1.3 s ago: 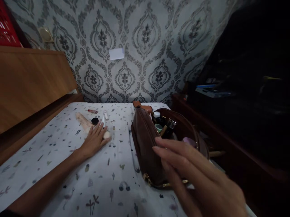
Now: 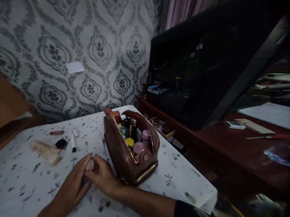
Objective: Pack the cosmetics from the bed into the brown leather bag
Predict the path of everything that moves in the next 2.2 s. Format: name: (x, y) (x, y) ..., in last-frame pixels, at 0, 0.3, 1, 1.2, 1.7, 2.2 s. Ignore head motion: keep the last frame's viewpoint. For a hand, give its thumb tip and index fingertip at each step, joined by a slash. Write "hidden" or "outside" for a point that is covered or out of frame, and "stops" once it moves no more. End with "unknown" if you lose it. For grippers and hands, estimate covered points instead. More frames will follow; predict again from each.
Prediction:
small cream-colored jar: (90, 165) (84, 175) (84, 172) (83, 171) stops
left hand: (88, 177)/(89, 158) (89, 178)/(90, 158) (90, 178)/(89, 164) (86, 178)/(88, 163) (86, 176)/(87, 164) (85, 176)/(86, 163)

